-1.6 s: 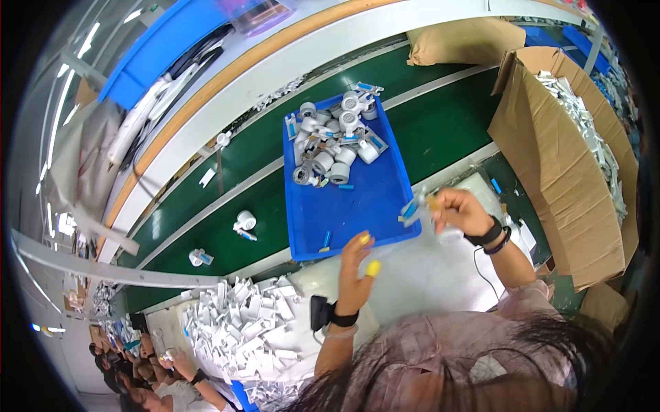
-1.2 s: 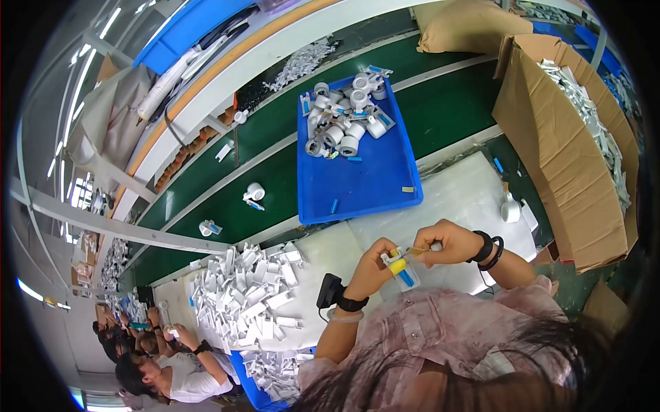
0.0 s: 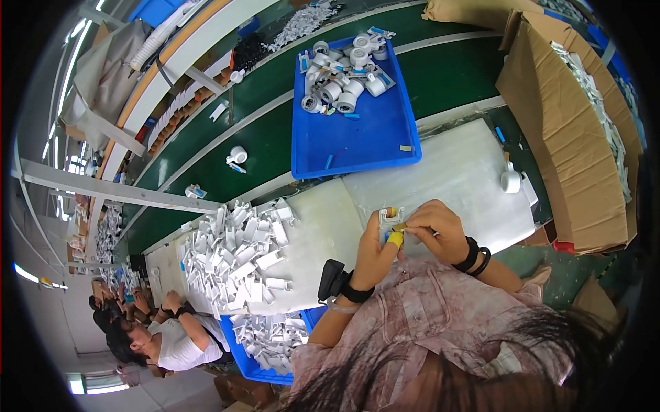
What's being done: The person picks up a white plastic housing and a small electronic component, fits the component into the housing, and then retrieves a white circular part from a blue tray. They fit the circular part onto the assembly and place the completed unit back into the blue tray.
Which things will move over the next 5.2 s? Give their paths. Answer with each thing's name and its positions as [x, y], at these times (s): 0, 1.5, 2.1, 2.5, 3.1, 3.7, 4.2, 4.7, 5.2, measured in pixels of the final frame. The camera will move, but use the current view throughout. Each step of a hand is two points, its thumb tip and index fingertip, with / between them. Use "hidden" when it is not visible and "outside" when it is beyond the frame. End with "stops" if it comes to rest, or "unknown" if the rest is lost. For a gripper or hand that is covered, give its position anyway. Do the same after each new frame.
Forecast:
white round-head housing assembly with blue battery: [393, 221] [400, 223] [400, 225] [401, 225] [403, 229] [404, 227] [402, 227] [390, 226] [268, 181]
left hand: [394, 237]/[393, 212] [399, 231]/[401, 216] [399, 231]/[402, 221] [397, 233]/[394, 224] [401, 239]/[394, 227] [400, 235]/[395, 226] [397, 234]/[393, 225] [385, 230]/[381, 222] [261, 180]/[258, 181]
right hand: [411, 230]/[413, 224] [410, 231]/[409, 225] [416, 211]/[410, 203] [414, 214]/[413, 207] [415, 217]/[413, 210] [415, 216]/[414, 208] [414, 214]/[414, 208] [410, 215]/[408, 205] [420, 180]/[417, 170]

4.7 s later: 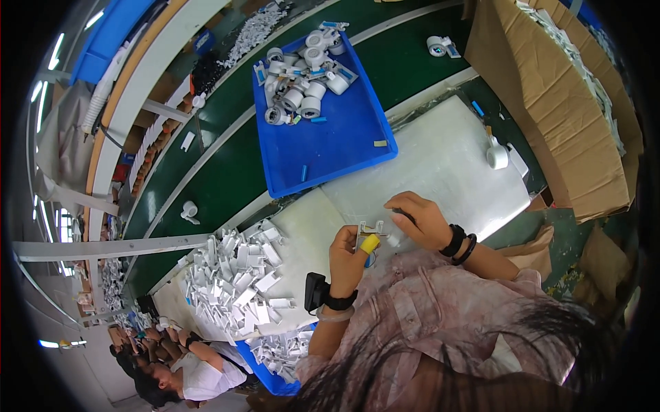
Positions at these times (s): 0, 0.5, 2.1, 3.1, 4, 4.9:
white round-head housing assembly with blue battery: [377, 233] [245, 204] [200, 250] stops
white round-head housing assembly with blue battery: [440, 46] [440, 46] [407, 132] [375, 223] [387, 236] [392, 238]
left hand: [373, 237]/[367, 230] [240, 205]/[237, 207] [384, 180]/[351, 144] [380, 223]/[377, 203] [387, 246]/[391, 224] [400, 246]/[396, 224]
right hand: [395, 218]/[392, 208] [401, 176]/[396, 166] [414, 112]/[407, 103] [410, 213]/[412, 208] [403, 241]/[403, 235] [407, 245]/[407, 240]

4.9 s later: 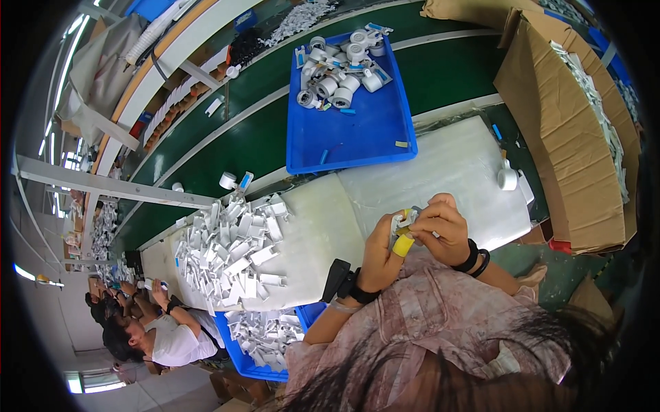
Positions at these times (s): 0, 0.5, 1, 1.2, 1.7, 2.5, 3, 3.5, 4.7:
white round-head housing assembly with blue battery: [403, 221] [405, 222] [406, 225] [407, 225] [410, 229] [414, 233] [410, 233] [412, 233] [404, 224]
left hand: [407, 234]/[406, 214] [406, 232]/[407, 220] [410, 234]/[409, 218] [410, 234]/[410, 219] [417, 243]/[411, 223] [425, 250]/[417, 219] [426, 254]/[412, 216] [426, 252]/[414, 217] [399, 226]/[403, 213]
right hand: [413, 235]/[415, 228] [414, 235]/[416, 228] [414, 237]/[417, 231] [416, 236]/[417, 231] [418, 240]/[420, 234] [422, 248]/[425, 240] [421, 251]/[423, 242] [420, 250]/[422, 239] [416, 238]/[416, 232]

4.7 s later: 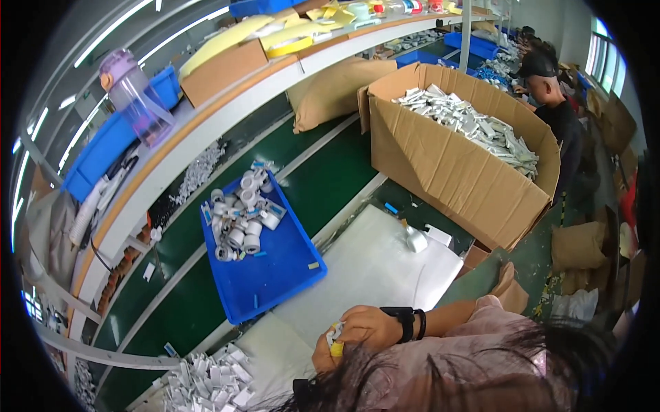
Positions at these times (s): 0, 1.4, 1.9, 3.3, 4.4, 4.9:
white round-head housing assembly with blue battery: [335, 334] [340, 334] [327, 367] [193, 322] [173, 323] [173, 323]
white circular part with grey rim: [251, 244] [251, 244] [251, 244] [251, 244] [285, 307] [327, 313]
left hand: [334, 336]/[334, 324] [319, 327]/[314, 322] [321, 354]/[314, 347] [200, 327]/[194, 327] [291, 328]/[286, 314] [228, 261]/[225, 248]
right hand: [348, 341]/[343, 337] [331, 314]/[327, 313] [328, 333]/[327, 330] [262, 259]/[258, 246] [289, 283]/[281, 300] [323, 294]/[324, 314]

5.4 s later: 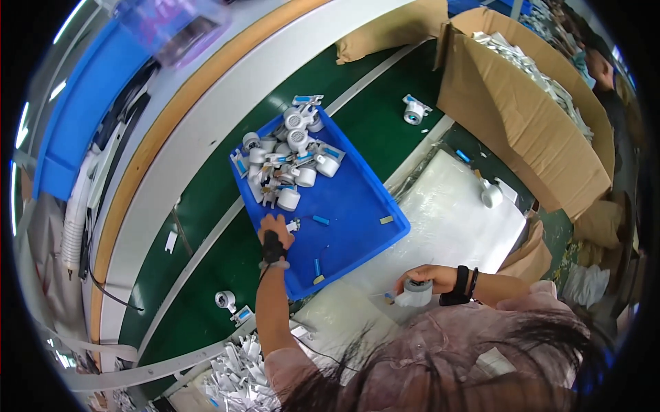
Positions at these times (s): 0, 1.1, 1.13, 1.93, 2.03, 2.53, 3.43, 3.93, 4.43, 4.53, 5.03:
white circular part with grey rim: [416, 291] [444, 265] [445, 260] [461, 199] [456, 202] stops
white circular part with open motor face: [284, 227] [426, 292] [428, 289] [479, 204] [478, 203] [483, 218] stops
white round-head housing assembly with blue battery: [288, 199] [288, 199] [288, 199] [287, 199] [291, 200] [319, 253] [410, 339] [403, 345] [402, 329] [400, 330] [411, 337]
left hand: [286, 231]/[278, 224] [427, 301]/[409, 279] [429, 300]/[410, 275] [294, 210]/[271, 197] [302, 208]/[279, 195] [338, 262]/[310, 241] [411, 324]/[384, 294] [407, 334]/[396, 315] [402, 317]/[389, 304] [395, 322]/[391, 305] [403, 330]/[404, 312]
right hand: [410, 269]/[397, 286] [454, 241]/[418, 255] [455, 236]/[421, 251] [490, 186]/[471, 188] [488, 189]/[476, 191] [431, 237]/[425, 236] [415, 327]/[405, 335] [435, 323]/[421, 330] [419, 308]/[416, 303] [419, 311]/[415, 306] [422, 320]/[422, 320]

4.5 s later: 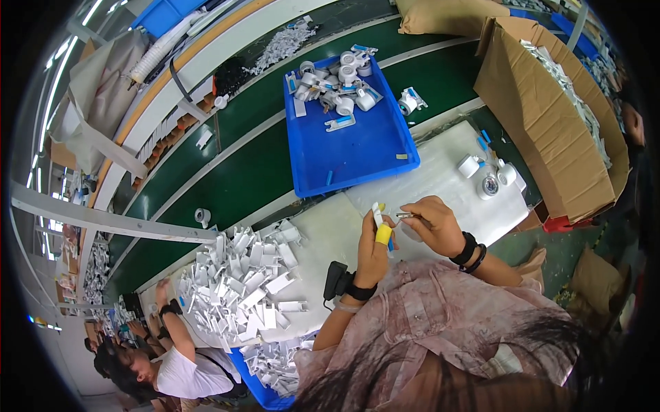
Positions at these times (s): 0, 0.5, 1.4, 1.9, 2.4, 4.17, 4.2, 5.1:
white round-head housing assembly with blue battery: [387, 220] [394, 226] [401, 224] [397, 225] [397, 226] [409, 225] stops
left hand: [384, 226]/[385, 211] [389, 234]/[395, 219] [393, 243]/[400, 225] [398, 241]/[401, 226] [397, 239]/[402, 231] [388, 244]/[387, 235] [388, 245]/[386, 236] [389, 250]/[388, 239]
right hand: [408, 223]/[406, 214] [409, 230]/[409, 225] [410, 235]/[409, 232] [411, 237]/[408, 233] [411, 238]/[409, 234] [405, 226]/[404, 212] [405, 226]/[404, 212] [405, 231]/[402, 218]

